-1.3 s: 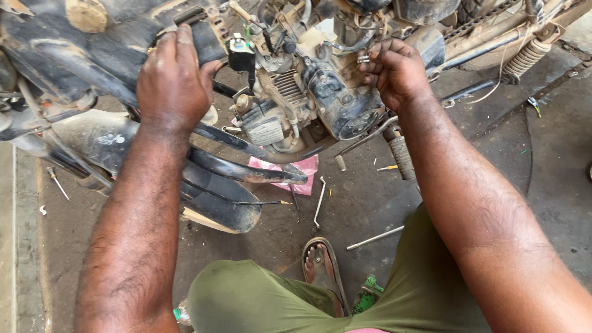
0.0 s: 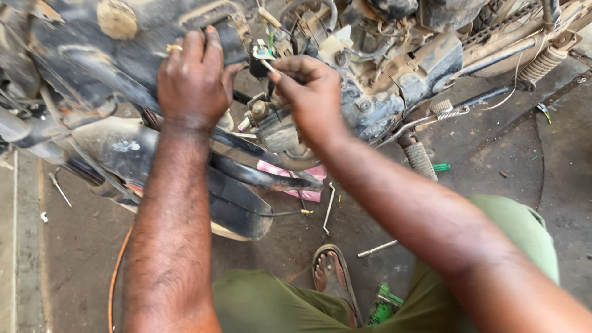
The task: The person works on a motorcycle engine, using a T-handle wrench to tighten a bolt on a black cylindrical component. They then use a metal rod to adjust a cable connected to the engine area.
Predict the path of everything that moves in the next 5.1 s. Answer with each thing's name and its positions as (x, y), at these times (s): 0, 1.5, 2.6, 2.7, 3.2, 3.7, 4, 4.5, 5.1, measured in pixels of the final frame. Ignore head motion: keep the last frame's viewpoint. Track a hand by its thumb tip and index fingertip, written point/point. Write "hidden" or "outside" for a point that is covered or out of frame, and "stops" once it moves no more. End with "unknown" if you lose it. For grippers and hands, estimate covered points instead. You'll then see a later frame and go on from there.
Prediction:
left hand: (239, 67)/(211, 30) (242, 69)/(216, 32) (239, 64)/(195, 39) (236, 67)/(194, 43) (240, 68)/(206, 61) (240, 69)/(210, 61) (241, 69)/(209, 61) (241, 69)/(209, 59) (240, 67)/(210, 56)
right hand: (273, 75)/(272, 67) (257, 42)/(261, 41) (254, 33)/(258, 52) (256, 36)/(258, 44) (258, 35)/(261, 44) (263, 30)/(262, 51) (256, 36)/(259, 50) (265, 29)/(263, 49) (261, 31)/(265, 48)

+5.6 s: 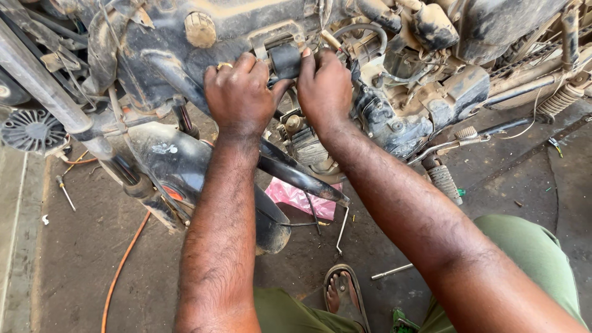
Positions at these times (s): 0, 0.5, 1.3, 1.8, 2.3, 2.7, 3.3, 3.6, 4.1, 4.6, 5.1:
left hand: (286, 85)/(263, 73) (286, 81)/(262, 68) (286, 83)/(265, 67) (278, 79)/(252, 80) (279, 81)/(250, 82) (282, 83)/(254, 83) (285, 81)/(257, 83) (285, 81)/(257, 86) (287, 80)/(261, 85) (289, 80)/(260, 80) (266, 63)/(266, 79)
right hand: (309, 55)/(311, 71) (309, 52)/(312, 65) (310, 53)/(312, 65) (309, 51)/(308, 63) (309, 50)/(309, 61) (311, 48)/(309, 59) (313, 47)/(315, 55) (313, 48)/(314, 60) (329, 119)/(322, 108) (301, 82)/(304, 85) (288, 66)/(287, 65)

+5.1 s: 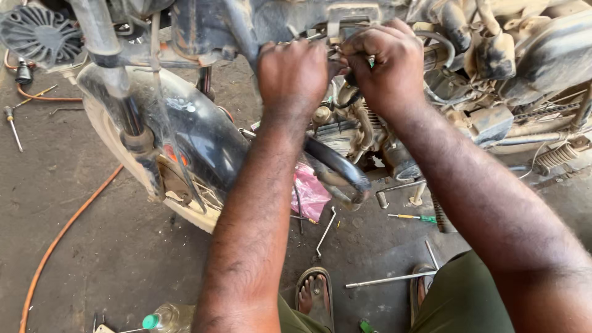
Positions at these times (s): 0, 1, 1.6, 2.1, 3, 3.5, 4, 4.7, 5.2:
steel T-handle wrench: (396, 278) (396, 278) (396, 278) (396, 278) (396, 278) (396, 278) (390, 279) (385, 279) (376, 275)
black cylindrical ignition coil with cable: (352, 35) (356, 40) (355, 36) (354, 34) hidden hidden hidden (351, 49) (358, 44)
left hand: (320, 43)/(314, 60) (324, 53)/(317, 57) stops
right hand: (351, 52)/(354, 50) (345, 43)/(346, 35) (337, 58)/(342, 55) (339, 54)/(342, 57) unknown

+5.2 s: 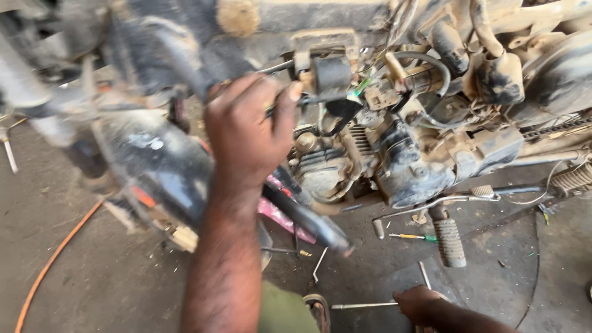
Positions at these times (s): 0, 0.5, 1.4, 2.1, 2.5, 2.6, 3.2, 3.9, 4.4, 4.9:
steel T-handle wrench: (377, 304) outside (364, 218) (374, 219) (372, 214) (361, 224) (340, 251) (354, 231) (359, 226) (357, 231)
left hand: (296, 85)/(284, 96) (332, 185)/(338, 204) (410, 219)/(414, 233) (404, 214)/(429, 237) (395, 198)/(401, 225) (391, 202)/(394, 225) (366, 224)/(378, 200) (377, 231)/(378, 171) (372, 232)/(365, 172) (369, 233)/(368, 166)
right hand: (401, 311)/(396, 302) (538, 305)/(530, 297) (440, 312)/(451, 273) outside/(492, 310) outside outside outside outside outside/(465, 312) (404, 329)/(448, 290)

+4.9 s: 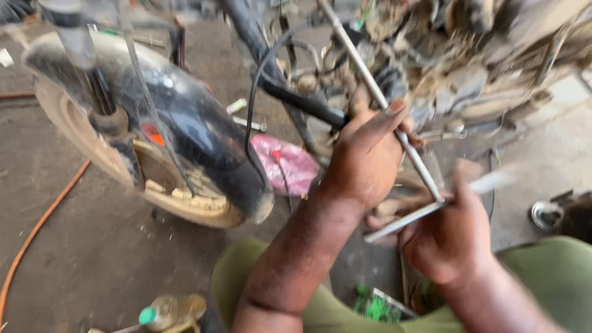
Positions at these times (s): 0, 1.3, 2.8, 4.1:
steel T-handle wrench: (386, 109) (379, 102) (380, 106) (412, 103)
left hand: (397, 106)/(381, 72) (377, 105)/(375, 64) (371, 103)/(357, 65) (421, 109)/(397, 63)
right hand: (416, 201)/(446, 170) (472, 211)/(470, 201) (419, 220)/(426, 182) (436, 184)/(440, 151)

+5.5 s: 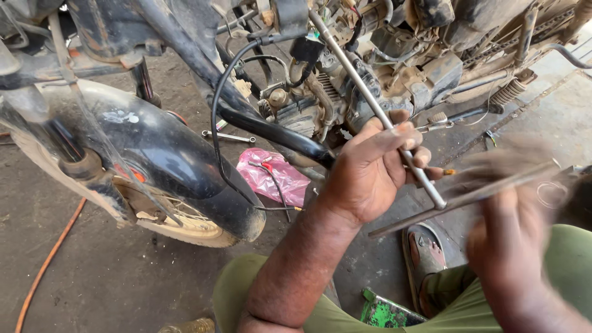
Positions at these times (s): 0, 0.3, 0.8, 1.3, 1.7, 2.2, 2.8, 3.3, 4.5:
left hand: (401, 131)/(409, 116) (397, 124)/(410, 110) (384, 113)/(399, 99) (374, 107)/(391, 93) (365, 113)/(388, 91) (363, 112)/(379, 89) (376, 114)/(379, 85) (374, 114)/(379, 83) (401, 119)/(373, 72)
right hand: (508, 178)/(479, 159) (459, 204)/(468, 179) (470, 223)/(452, 205) (432, 211)/(428, 201) (440, 217)/(424, 206) (384, 212)/(450, 159) (413, 184)/(468, 144) (416, 218)/(421, 203) (438, 172)/(451, 170)

